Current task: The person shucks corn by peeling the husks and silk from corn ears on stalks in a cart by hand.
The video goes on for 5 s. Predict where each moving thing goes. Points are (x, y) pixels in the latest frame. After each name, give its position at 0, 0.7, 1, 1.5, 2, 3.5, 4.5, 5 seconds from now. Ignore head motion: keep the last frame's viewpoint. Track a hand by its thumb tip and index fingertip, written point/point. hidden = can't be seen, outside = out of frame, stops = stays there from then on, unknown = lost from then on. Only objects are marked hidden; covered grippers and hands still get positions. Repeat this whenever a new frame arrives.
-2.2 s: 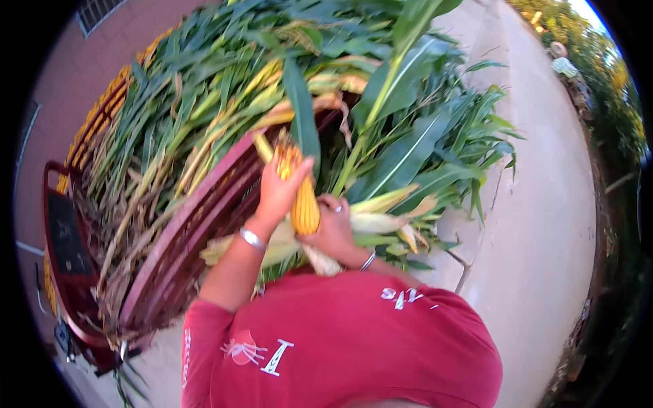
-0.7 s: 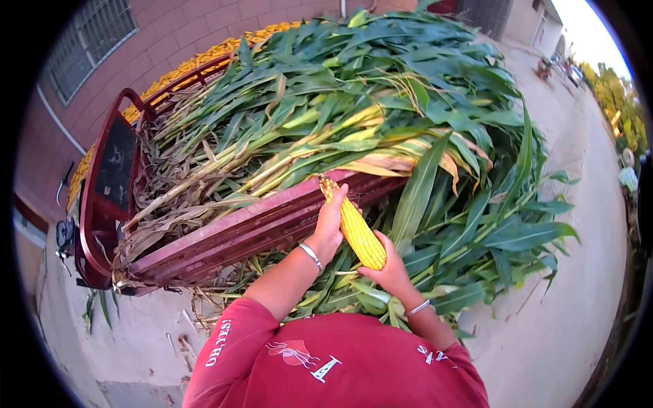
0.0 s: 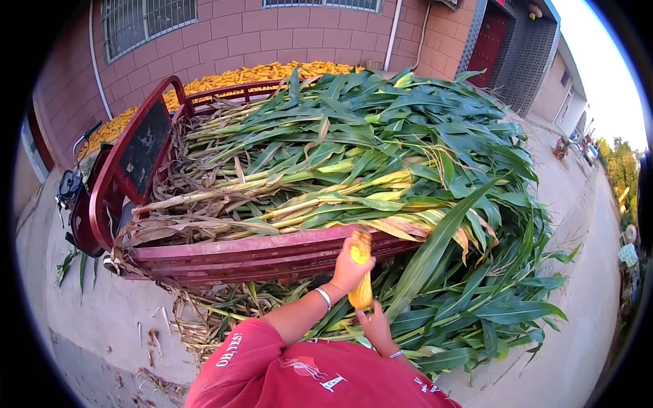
shucked yellow corn ear: (359, 270) (270, 8) (223, 32) hidden hidden hidden hidden hidden
corn stalk with yellowed leaves: (321, 209) (321, 209) (321, 209) (321, 209) (332, 183) (476, 207) (381, 351) (384, 363)
plump yellow corn ear: hidden hidden hidden hidden hidden (426, 211) (475, 292) (443, 309)
left hand: (374, 257)/(361, 238) (272, 64)/(277, 23) (302, 157)/(304, 144) (304, 220)/(303, 216) (287, 209)/(287, 206) (218, 316)/(213, 298) (353, 340)/(351, 338) (486, 287)/(485, 272)
right hand: (359, 315)/(371, 305) (411, 368)/(412, 368) (405, 349)/(408, 346) (398, 283)/(399, 273) (364, 203)/(367, 208) (448, 213)/(440, 196) (471, 275)/(510, 267) (433, 294)/(473, 281)

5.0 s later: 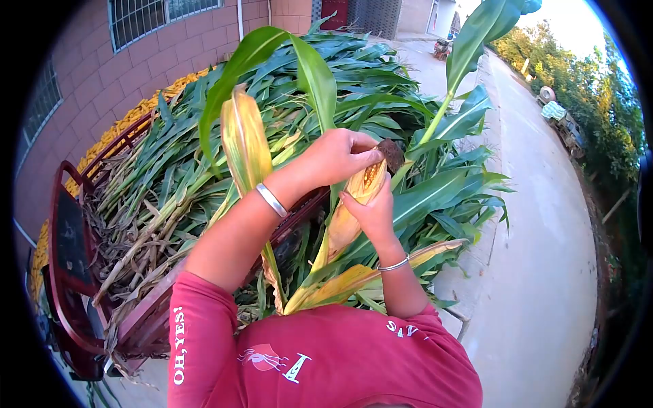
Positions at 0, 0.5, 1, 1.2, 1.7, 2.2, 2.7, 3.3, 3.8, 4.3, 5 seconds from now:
corn stalk with yellowed leaves: (326, 260) (320, 256) (315, 260) (313, 261) (337, 251) (355, 242) (355, 230) (344, 230) (321, 226) (316, 225) (284, 244)
plump yellow corn ear: (359, 199) (351, 203) (343, 206) (342, 209) (347, 205) (366, 201) (362, 195) (348, 198) (338, 182) (336, 181) (296, 168)
left hand: (378, 157)/(374, 149) (367, 164)/(358, 155) (355, 155)/(348, 152) (366, 153)/(366, 161) (337, 150)/(349, 160) (350, 158)/(358, 163) (334, 164)/(339, 174) (312, 155)/(316, 166) (298, 148)/(302, 156) (297, 147)/(297, 156) (283, 129)/(288, 128)
right hand: (343, 192)/(372, 164) (343, 196)/(372, 164) (338, 190)/(368, 160) (337, 190)/(369, 160) (331, 199)/(358, 171) (388, 160)/(383, 157) (399, 145)/(392, 146) (393, 158)/(375, 155) (384, 147)/(367, 144) (369, 147)/(340, 147) (348, 144)/(336, 154)

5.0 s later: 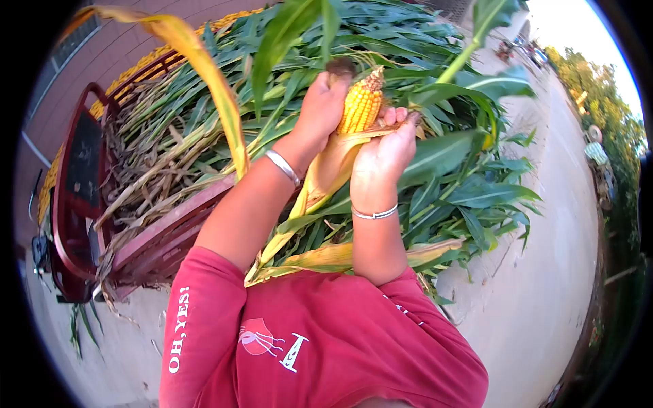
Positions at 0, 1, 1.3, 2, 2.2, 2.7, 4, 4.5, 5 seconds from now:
corn stalk with yellowed leaves: (316, 204) (317, 223) (318, 238) (346, 246) (359, 244) (341, 213) (374, 248) (378, 246) (397, 215)
plump yellow corn ear: (352, 122) (316, 144) (311, 155) (299, 207) (276, 206) (292, 165) (339, 208) (334, 197) (387, 230)
pale corn husk piece: hidden hidden hidden hidden hidden hidden hidden (310, 229) (361, 201)
left hand: (348, 75)/(352, 76) (327, 126)/(321, 120) (328, 140)/(330, 139) (283, 204)/(271, 189) (277, 179)/(280, 147) (308, 153)/(303, 144) (359, 185)/(356, 192) (338, 156)/(339, 169) (405, 260)/(413, 232)
right hand: (419, 113)/(404, 120) (334, 198)/(322, 213) (334, 193)/(321, 215) (284, 259)/(286, 278) (283, 243)/(292, 273) (329, 254)/(332, 264) (326, 251)/(344, 239) (345, 257)/(357, 247) (391, 232)/(383, 222)

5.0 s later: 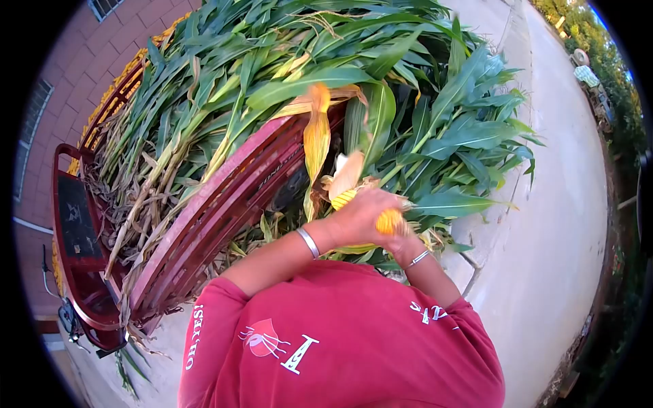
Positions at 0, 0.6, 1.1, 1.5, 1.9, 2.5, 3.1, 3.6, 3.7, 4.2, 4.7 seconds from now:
plump yellow corn ear: (369, 211) (352, 216) (331, 212) (310, 193) (292, 198) (314, 191) (297, 181) hidden hidden hidden hidden
pale corn husk piece: (347, 171) (342, 157) (310, 123) (284, 93) (254, 109) (290, 237) stops
corn stalk with broad green leaves: (250, 112) (250, 112) (250, 112) (250, 112) (250, 112) (250, 112) (250, 112) (250, 112) (250, 112) (239, 138) (237, 122)
left hand: (397, 240)/(400, 207) (337, 170)/(340, 163) (302, 143)/(312, 151) (268, 107)/(278, 124) (231, 127)/(239, 122) (271, 220)/(258, 206) (230, 190)/(254, 168) (95, 125)/(80, 120) (132, 141)/(126, 136) (214, 179)/(210, 174) (207, 162)/(202, 163)
right hand: (376, 209)/(367, 198) (347, 222)/(340, 185) (331, 231)/(329, 198) (306, 207)/(307, 187) (290, 199)/(280, 205) (314, 175)/(304, 184) (269, 145)/(267, 139) (246, 118)/(250, 117) (248, 119)/(252, 118) stops

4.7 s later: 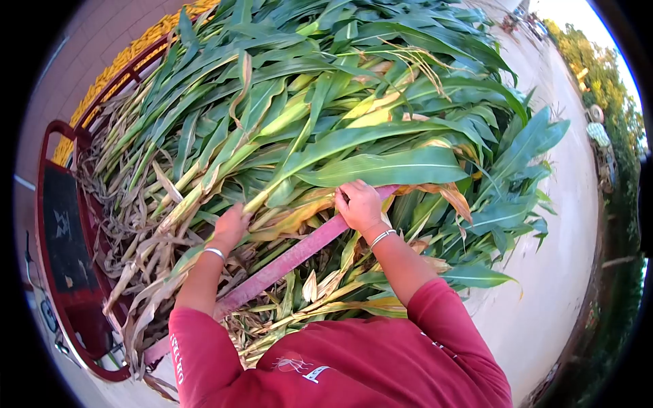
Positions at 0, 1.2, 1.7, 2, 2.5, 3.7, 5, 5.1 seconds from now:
corn stalk with broad green leaves: (296, 166) (445, 221) (437, 265) (456, 301) (446, 292) (445, 303) (473, 280) (475, 291)
corn ear with tan husk: hidden (513, 178) (546, 310) (527, 316) (517, 344) (512, 345) (550, 344) (530, 343)
left hand: (254, 217)/(245, 215) outside (322, 349)/(317, 348) (459, 363)/(460, 356) (545, 370)/(555, 353) (532, 337)/(537, 333) (512, 370)/(501, 369) (439, 377)/(437, 372)
right hand: (340, 192)/(346, 194) (519, 181)/(505, 157) (524, 331)/(544, 297) (501, 337)/(526, 304) (471, 338)/(505, 299) (489, 360)/(524, 312) (566, 328)/(575, 304) (548, 336)/(563, 317)

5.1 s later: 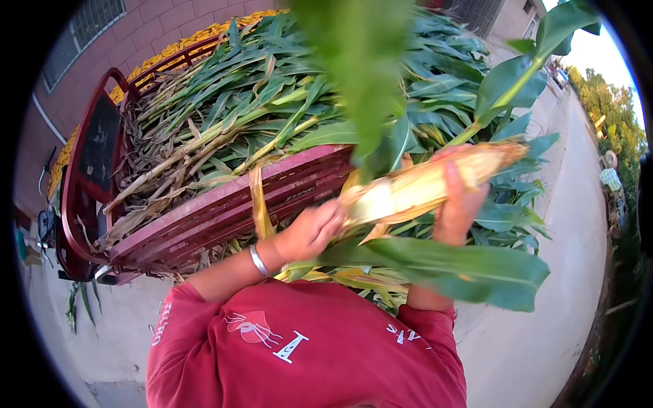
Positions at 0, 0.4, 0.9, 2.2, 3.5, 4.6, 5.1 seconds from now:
corn stalk with broad green leaves: (398, 189) (359, 206) (358, 184) (360, 206) (365, 200) (345, 197) (363, 183)
corn ear with tan husk: (434, 184) (384, 193) (365, 199) (370, 187) (353, 201) (322, 177) (343, 196)
left hand: (338, 220)/(340, 224) (292, 250)/(293, 252) (352, 194)/(351, 160) (304, 247)/(309, 247) (347, 204)/(349, 180) (350, 175)/(336, 163) (365, 207)/(352, 185)
right hand: (447, 163)/(462, 149) (373, 182)/(389, 167) (341, 202)/(367, 181) (396, 160)/(391, 159) (400, 182)/(389, 175) (330, 218)/(328, 221) (328, 217)/(332, 214)

